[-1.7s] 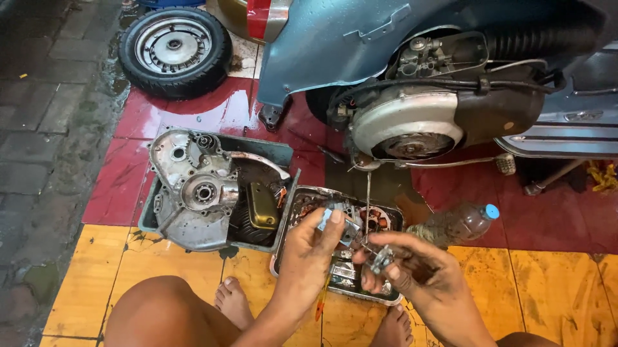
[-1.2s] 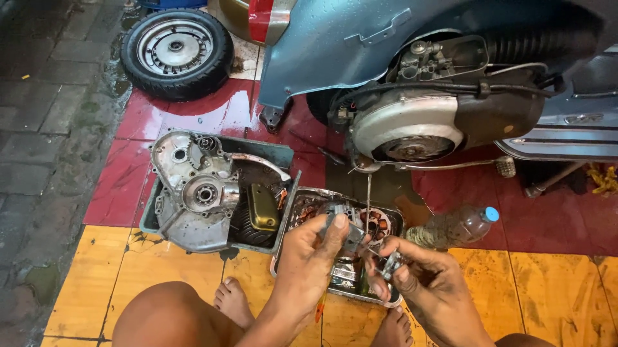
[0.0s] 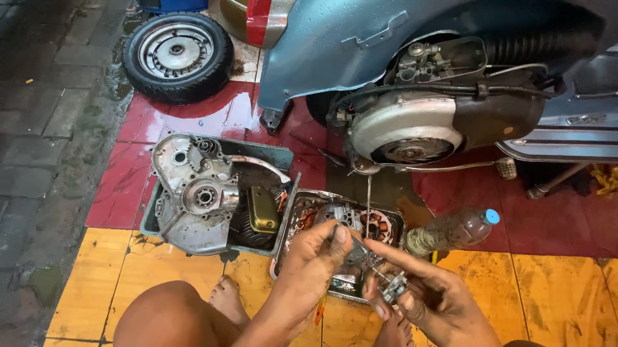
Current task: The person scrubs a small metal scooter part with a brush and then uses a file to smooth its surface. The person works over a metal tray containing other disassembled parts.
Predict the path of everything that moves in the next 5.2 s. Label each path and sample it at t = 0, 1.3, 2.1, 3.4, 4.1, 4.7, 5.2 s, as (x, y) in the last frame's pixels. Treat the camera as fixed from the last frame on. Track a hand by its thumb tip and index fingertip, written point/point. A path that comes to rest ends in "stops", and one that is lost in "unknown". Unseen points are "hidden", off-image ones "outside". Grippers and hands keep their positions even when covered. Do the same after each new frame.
small metal carburetor cover with spring and rod: (393, 286) (386, 286) (382, 281) (383, 284) (389, 280) (391, 284) (396, 286)
left hand: (350, 231)/(363, 248) (347, 226)/(354, 249) (346, 226)/(354, 240) (346, 225)/(354, 242) (351, 233)/(361, 234) (351, 229)/(362, 233) (354, 232)/(361, 238)
right hand: (395, 293)/(368, 238) (389, 291)/(373, 246) (378, 286)/(365, 240) (382, 288)/(369, 244) (394, 281)/(372, 245) (392, 285)/(371, 245) (398, 292)/(372, 249)

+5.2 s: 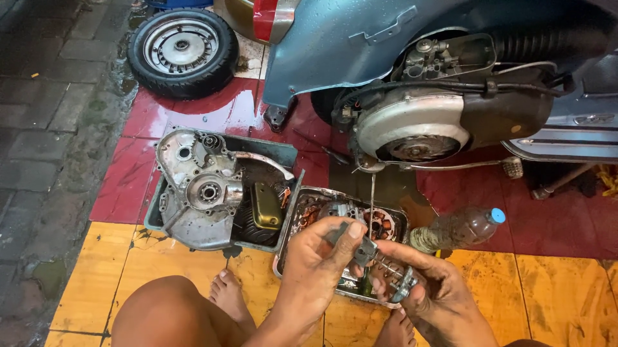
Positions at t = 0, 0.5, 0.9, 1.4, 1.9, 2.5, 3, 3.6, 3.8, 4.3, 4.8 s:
small metal carburetor cover with spring and rod: (402, 283) (403, 284) (403, 283) (402, 278) (404, 279) (397, 276) (395, 276) (393, 277) (393, 279) (390, 279) (394, 281)
left hand: (361, 228)/(367, 234) (363, 229)/(373, 236) (364, 232)/(371, 241) (361, 230)/(370, 240) (365, 234)/(371, 240) (362, 232)/(368, 242) (362, 230)/(367, 243) (361, 229)/(367, 239) (359, 232)/(368, 241) (362, 232)/(360, 240) (349, 222)/(357, 235)
right hand: (405, 289)/(378, 246) (406, 289)/(381, 245) (399, 282)/(382, 249) (402, 282)/(375, 237) (403, 278)/(383, 246) (397, 279)/(381, 247) (401, 274)/(377, 248) (399, 275)/(376, 258) (398, 275)/(377, 263) (393, 284)/(377, 260) (401, 284)/(381, 262)

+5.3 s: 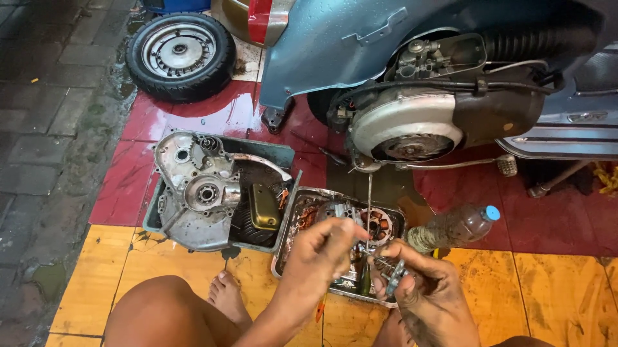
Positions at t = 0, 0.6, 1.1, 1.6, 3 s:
flat grey metal throttle slide: (334, 247) (330, 255) (340, 261) (334, 242) (329, 231)
small metal carburetor cover with spring and rod: (394, 277) (386, 277) (390, 268) (387, 258) (414, 233)
left hand: (354, 230)/(367, 240) (366, 245)/(364, 252) (373, 261)/(383, 230) (362, 251)/(374, 235) (353, 223)/(367, 212)
right hand: (400, 278)/(379, 253) (389, 279)/(369, 246) (393, 270)/(381, 233) (390, 261)/(369, 236) (420, 235)/(408, 219)

